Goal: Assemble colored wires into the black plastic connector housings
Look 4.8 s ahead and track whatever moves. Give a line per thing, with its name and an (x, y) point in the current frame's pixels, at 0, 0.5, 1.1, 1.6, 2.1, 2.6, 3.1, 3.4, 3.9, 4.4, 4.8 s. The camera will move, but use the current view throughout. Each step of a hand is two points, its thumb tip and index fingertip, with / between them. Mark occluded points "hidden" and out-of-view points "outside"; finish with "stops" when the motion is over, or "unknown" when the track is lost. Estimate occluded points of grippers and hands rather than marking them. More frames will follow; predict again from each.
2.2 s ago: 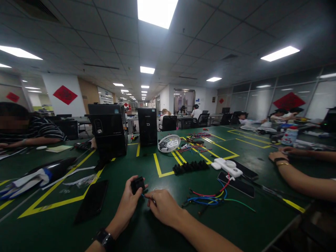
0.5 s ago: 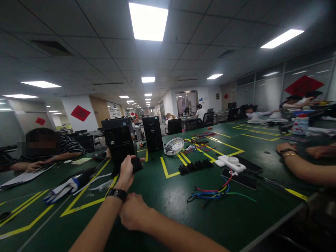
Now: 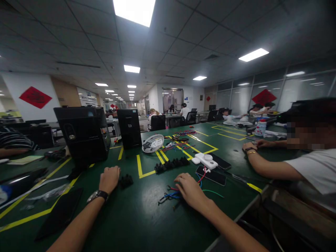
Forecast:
black plastic connector housing: (160, 168) (147, 175) (128, 186) (119, 184) (124, 183) (125, 181) (119, 185) (114, 191) (22, 204) (103, 196) (145, 173)
red wire: (201, 178) (201, 179) (172, 157) (158, 191) (158, 192) (163, 190) (162, 189) (158, 193) (148, 195) (80, 222) (80, 222)
right hand: (177, 185)/(174, 184) (174, 184)/(173, 185) (159, 158)/(157, 157) (121, 188)/(121, 197) (119, 190)/(123, 196) (122, 192)/(126, 197) (120, 196)/(122, 202) (115, 202)/(117, 213) (100, 193)/(99, 205) (98, 212)/(97, 180) (145, 176)/(142, 168)

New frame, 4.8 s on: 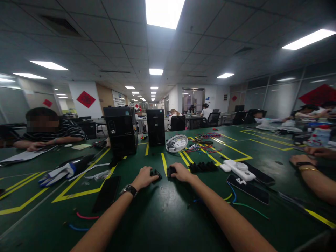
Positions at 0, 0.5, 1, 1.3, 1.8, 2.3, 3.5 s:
black plastic connector housing: (155, 174) (149, 172) (149, 175) (153, 173) (150, 174) stops
black plastic connector housing: (171, 172) (156, 173) (160, 171) stops
black plastic connector housing: (194, 168) (194, 168) (191, 168) (182, 171) (157, 180) (162, 183) (158, 180)
long blue wire: (213, 203) (213, 203) (213, 203) (213, 203) (213, 203) (200, 202) (201, 204)
left hand: (159, 175)/(155, 170) (152, 176)/(152, 170) (150, 179)/(152, 171) (154, 176)/(154, 167) (156, 174)/(160, 172) (162, 176)/(167, 174) (149, 174)/(160, 173)
right hand: (172, 176)/(169, 167) (162, 169)/(162, 164) (191, 170)/(191, 168) (182, 174)/(184, 170) (159, 188)/(160, 174) (202, 204)/(198, 195) (166, 185)/(163, 184)

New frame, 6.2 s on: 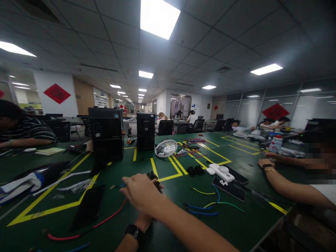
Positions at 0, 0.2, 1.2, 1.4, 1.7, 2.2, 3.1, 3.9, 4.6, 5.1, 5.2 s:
black plastic connector housing: (192, 171) (192, 171) (192, 171) (187, 173) (179, 177) (154, 193) (156, 195) (153, 189) stops
long blue wire: (124, 185) outside stops
blue wire: (217, 195) (217, 195) (217, 195) (217, 195) (217, 195) (217, 195) (184, 188) (187, 192) stops
right hand: (124, 188)/(125, 181) (123, 211)/(125, 189) (161, 173)/(159, 161) (183, 167)/(183, 165) (179, 177)/(176, 166) (183, 196)/(180, 189) (162, 190)/(159, 189) (160, 192)/(161, 195) (158, 192)/(161, 198) (157, 195)/(161, 201) (157, 194)/(161, 201)

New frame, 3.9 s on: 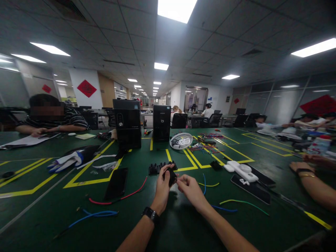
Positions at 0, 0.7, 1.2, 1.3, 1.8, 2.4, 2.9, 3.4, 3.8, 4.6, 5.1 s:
black plastic connector housing: (171, 177) (171, 179) (169, 179) (168, 178) (172, 179) (171, 179) (153, 178) (171, 174) (184, 171) (181, 165) (181, 165)
black plastic connector housing: (216, 165) (216, 165) (216, 165) (216, 165) (216, 165) (216, 165) (216, 165) (216, 165) (216, 165) (216, 164) (178, 180)
blue wire: (204, 185) (204, 187) (205, 188) (205, 188) (206, 189) (203, 191) (208, 197) (83, 219) stops
short yellow wire: (209, 185) (209, 185) (209, 185) (209, 185) (209, 185) (209, 185) (209, 185) (209, 185) (209, 185) (209, 185) (199, 177)
left hand: (168, 171)/(170, 166) (169, 173)/(171, 167) (167, 171)/(171, 167) (164, 169)/(171, 167) (169, 171)/(175, 170) (167, 170)/(172, 171) (152, 174)/(155, 169) unknown
right hand: (178, 181)/(178, 184) (175, 181)/(179, 187) (175, 183)/(178, 189) (175, 183)/(178, 189) (174, 186)/(174, 194) (173, 185)/(173, 198) (175, 182)/(175, 193) (152, 201)/(150, 176) (185, 178)/(178, 164) (212, 165)/(211, 162) (186, 178)/(184, 168)

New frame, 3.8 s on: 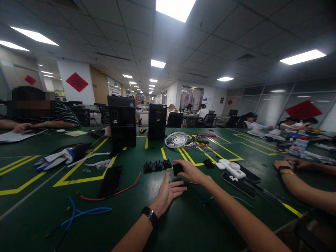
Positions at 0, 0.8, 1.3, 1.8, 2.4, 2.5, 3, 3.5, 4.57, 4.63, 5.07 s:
black plastic connector housing: (208, 164) (209, 162) (172, 178) (166, 174) (166, 176) (165, 176) (165, 175) (166, 178) (161, 175) (159, 176) (156, 176)
short yellow wire: (201, 182) (201, 182) (192, 175) (183, 168) (173, 175) (173, 175) (173, 176) (173, 180) (168, 181) (166, 182) (179, 161)
left hand: (168, 172)/(173, 173) (176, 174)/(178, 173) (167, 172)/(168, 170) (164, 170)/(161, 169) (165, 169)/(162, 168) (165, 170)/(162, 168) (165, 170)/(162, 168) (164, 170)/(163, 170) (155, 169)/(157, 171) (154, 169)/(156, 170) (151, 167)/(152, 169)
right hand: (179, 176)/(173, 161) (205, 162)/(204, 160) (180, 175)/(178, 165) (182, 170)/(181, 171) (174, 176)/(169, 171) (174, 177)/(168, 172) (174, 178)/(168, 173) (173, 183)/(167, 179) (172, 180)/(169, 181) (170, 181)/(167, 182) (178, 164)/(177, 167)

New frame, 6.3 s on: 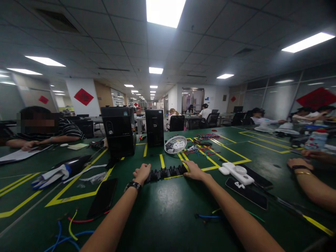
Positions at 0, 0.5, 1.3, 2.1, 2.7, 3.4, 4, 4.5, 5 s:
black plastic connector housing: (149, 176) (174, 174) (152, 186) (147, 182) (145, 182) (145, 182) (128, 187) (140, 181) (151, 176)
black plastic connector housing: (157, 174) (181, 169) stops
black plastic connector housing: (165, 173) (189, 167) stops
black plastic connector housing: (174, 171) (197, 165) stops
black plastic connector housing: (182, 169) (206, 164) stops
short blue wire: (209, 216) (209, 216) (178, 171) (156, 188) (157, 191) (153, 191) (159, 202) (72, 240) (72, 240)
left hand: (151, 164)/(149, 167) (176, 170)/(172, 164) (161, 190)/(152, 181) (151, 186)/(145, 178) (152, 182)/(146, 178) (147, 178)/(141, 172) (127, 176)/(135, 178) (144, 182)/(150, 182) (152, 183)/(152, 179)
right hand: (186, 174)/(182, 162) (230, 206)/(220, 194) (185, 176)/(183, 176) (165, 189)/(163, 189) (165, 192)/(163, 192) (159, 195)/(157, 199) (168, 194)/(168, 201) (135, 194)/(134, 182) (155, 179)/(151, 169)

